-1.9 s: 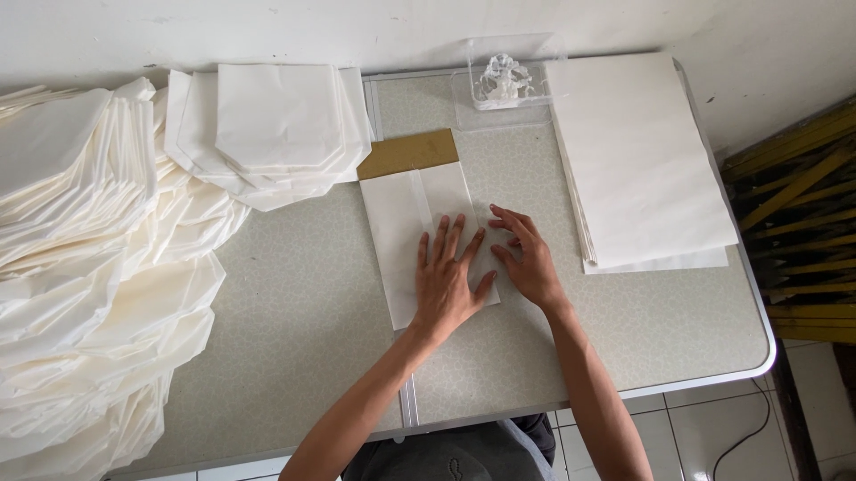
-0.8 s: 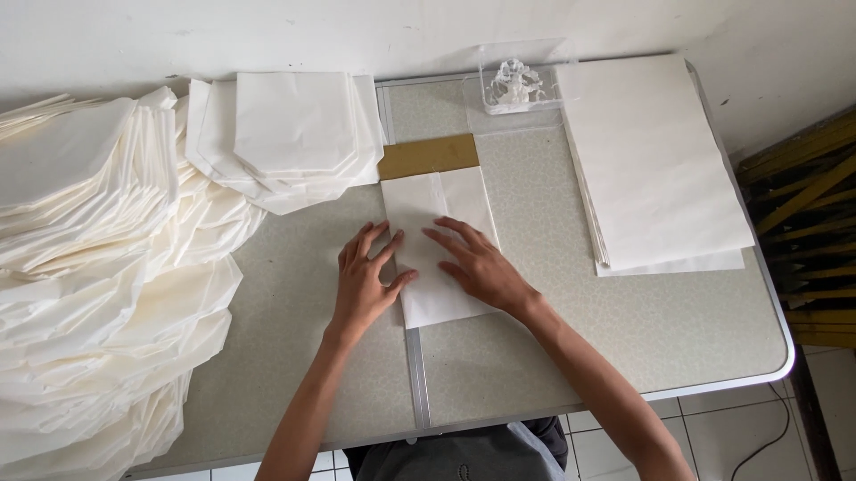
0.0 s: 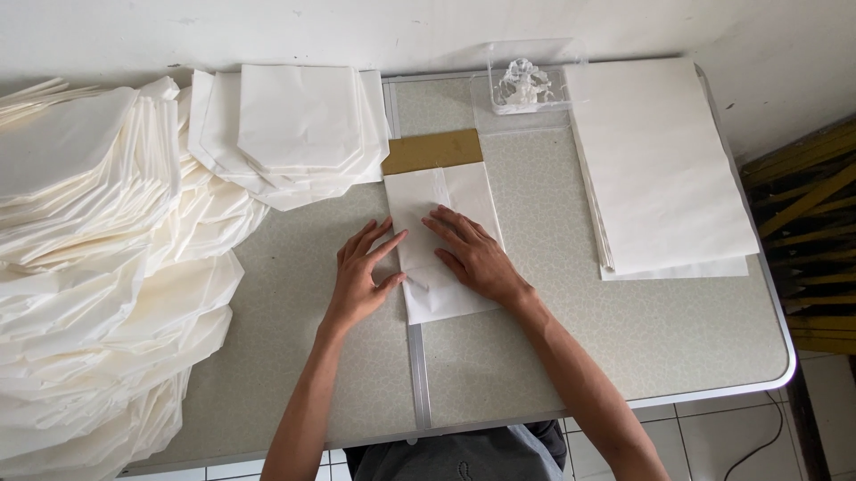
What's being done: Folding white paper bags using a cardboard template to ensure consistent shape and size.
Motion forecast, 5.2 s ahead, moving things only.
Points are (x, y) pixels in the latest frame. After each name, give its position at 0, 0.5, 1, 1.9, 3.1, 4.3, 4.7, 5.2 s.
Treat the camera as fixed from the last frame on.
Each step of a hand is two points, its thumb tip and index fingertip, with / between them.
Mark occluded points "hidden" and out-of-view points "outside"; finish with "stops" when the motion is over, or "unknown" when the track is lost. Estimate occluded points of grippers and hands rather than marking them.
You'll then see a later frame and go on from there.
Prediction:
left hand: (405, 277)/(407, 232) (400, 278)/(403, 225) (411, 286)/(412, 234) (427, 275)/(423, 246) (402, 280)/(412, 273) (442, 314)/(431, 281) (454, 284)/(430, 282) (432, 269)/(427, 270)
right hand: (440, 251)/(423, 222) (439, 251)/(423, 223) (440, 251)/(422, 227) (481, 227)/(468, 207) (487, 266)/(463, 238) (500, 315)/(458, 259) (492, 293)/(450, 236) (475, 265)/(472, 190)

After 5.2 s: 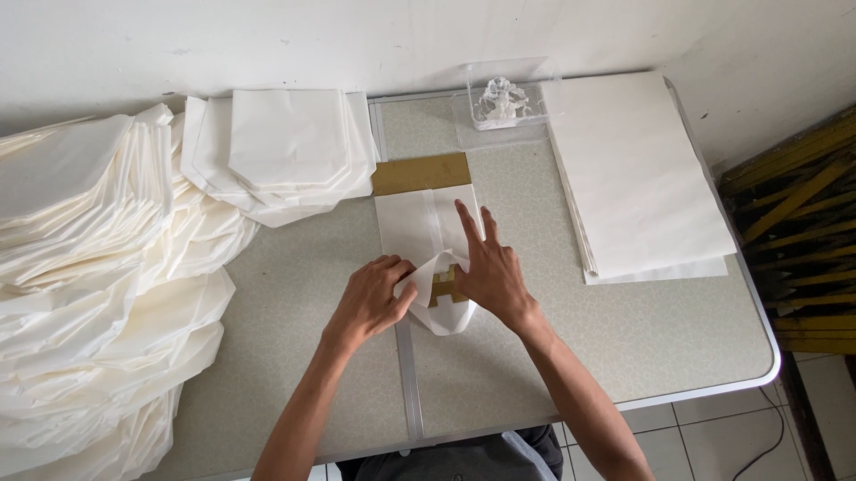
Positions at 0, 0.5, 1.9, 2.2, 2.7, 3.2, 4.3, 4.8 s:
white paper bag: (432, 258) (433, 257) (435, 260) (434, 260) (436, 260) (435, 255) (444, 245) (447, 246)
brown cardboard template: (421, 174) (423, 173) (422, 175) (422, 175) (431, 174) (440, 170) (462, 167) (467, 166)
left hand: (419, 279)/(416, 281) (415, 277)/(413, 279) (432, 293)/(426, 283) (448, 292)/(448, 274) (471, 277)/(468, 280) (470, 277)/(467, 278) (470, 277)/(474, 267) (469, 307)/(452, 285)
right hand: (461, 274)/(456, 202) (471, 314)/(472, 207) (490, 282)/(482, 239) (490, 282)/(479, 241) (487, 284)/(475, 244) (477, 289)/(469, 247) stops

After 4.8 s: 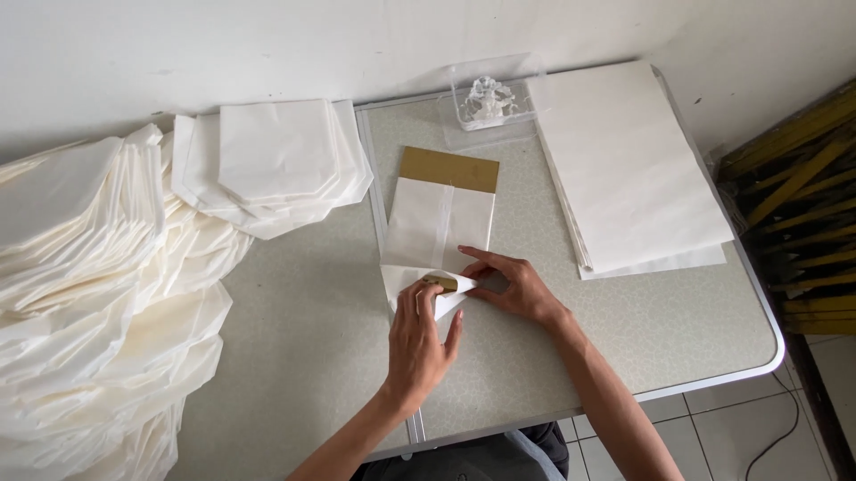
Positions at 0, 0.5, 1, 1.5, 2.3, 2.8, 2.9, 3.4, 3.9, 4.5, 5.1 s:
brown cardboard template: (449, 170) (448, 170) (448, 169) (446, 170) (430, 173) (419, 172) (416, 173) (415, 178) (411, 177) (410, 180) (403, 179)
left hand: (459, 309)/(441, 288) (476, 325)/(459, 308) (478, 305)/(466, 315) (379, 275)/(389, 258) (394, 288)/(397, 278) (399, 296)/(398, 284) (398, 293)/(401, 270) (404, 298)/(394, 290) (407, 297)/(403, 264) (408, 277)/(403, 241) (397, 294)/(396, 264)
right hand: (467, 295)/(461, 249) (473, 296)/(461, 249) (476, 294)/(462, 249) (471, 295)/(455, 256) (472, 286)/(469, 240) (475, 274)/(474, 256) (476, 276)/(475, 259) (488, 276)/(479, 246) (485, 269)/(481, 223) (465, 266)/(474, 203) (455, 261)/(464, 204)

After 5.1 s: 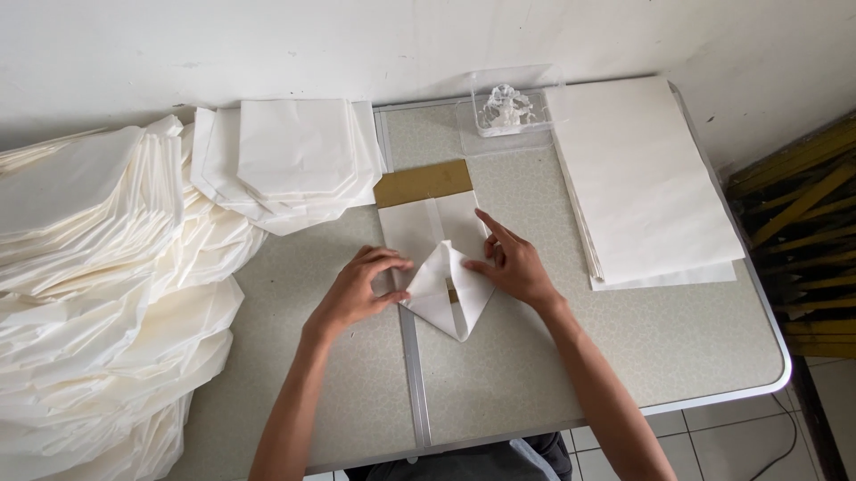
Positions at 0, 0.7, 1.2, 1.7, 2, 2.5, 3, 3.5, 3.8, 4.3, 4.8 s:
left hand: (411, 298)/(411, 268) (407, 302)/(397, 292) (409, 294)/(409, 270) (414, 295)/(412, 260) (413, 296)/(411, 263) (415, 291)/(413, 268) (416, 303)/(414, 255) (418, 303)/(413, 254) (415, 307)/(414, 263) (425, 271)/(413, 227) (434, 243)/(418, 203)
right hand: (468, 268)/(481, 211) (495, 283)/(483, 253) (481, 285)/(481, 239) (481, 281)/(483, 229) (475, 282)/(479, 229) (489, 276)/(482, 233) (464, 293)/(471, 237) (464, 289)/(468, 231) (473, 292)/(473, 234) (459, 264)/(467, 218) (442, 249)/(452, 201)

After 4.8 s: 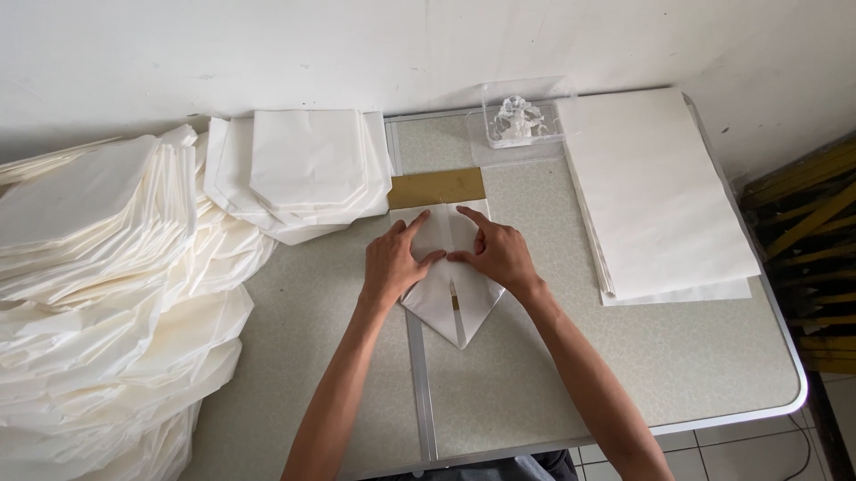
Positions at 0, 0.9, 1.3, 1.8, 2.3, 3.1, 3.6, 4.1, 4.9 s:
left hand: (443, 253)/(427, 213) (421, 292)/(422, 231) (444, 254)/(424, 216) (441, 253)/(429, 221) (447, 253)/(426, 222) (443, 254)/(427, 222) (446, 258)/(429, 223) (445, 257)/(441, 254) (452, 248)/(448, 249)
right hand: (450, 259)/(461, 211) (455, 256)/(465, 208) (453, 253)/(470, 201) (449, 248)/(470, 202) (459, 272)/(467, 209) (461, 260)/(463, 211) (450, 246)/(464, 204) (457, 257)/(456, 237) (461, 255)/(459, 239)

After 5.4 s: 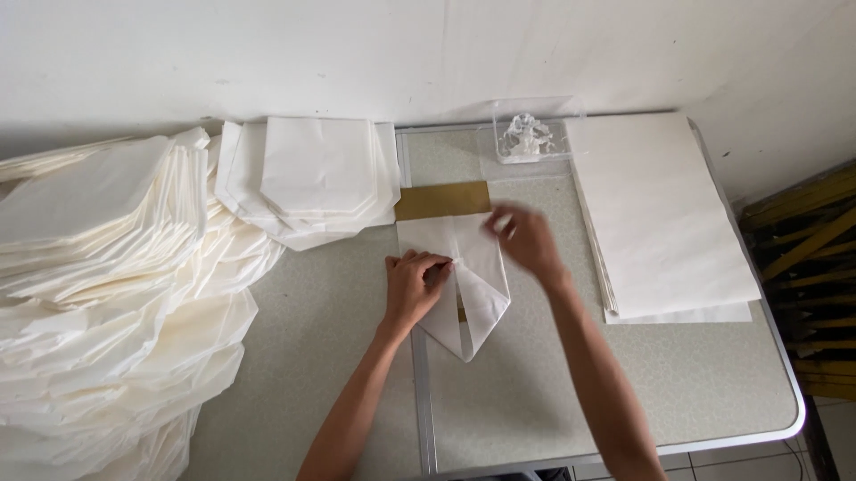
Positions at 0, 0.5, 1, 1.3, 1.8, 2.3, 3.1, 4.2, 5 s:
right hand: (492, 227)/(486, 213) (536, 152)/(508, 153) (528, 151)/(515, 146) (528, 153)/(518, 136) (478, 261)/(475, 248) (474, 269)/(463, 261) (477, 270)/(462, 257) stops

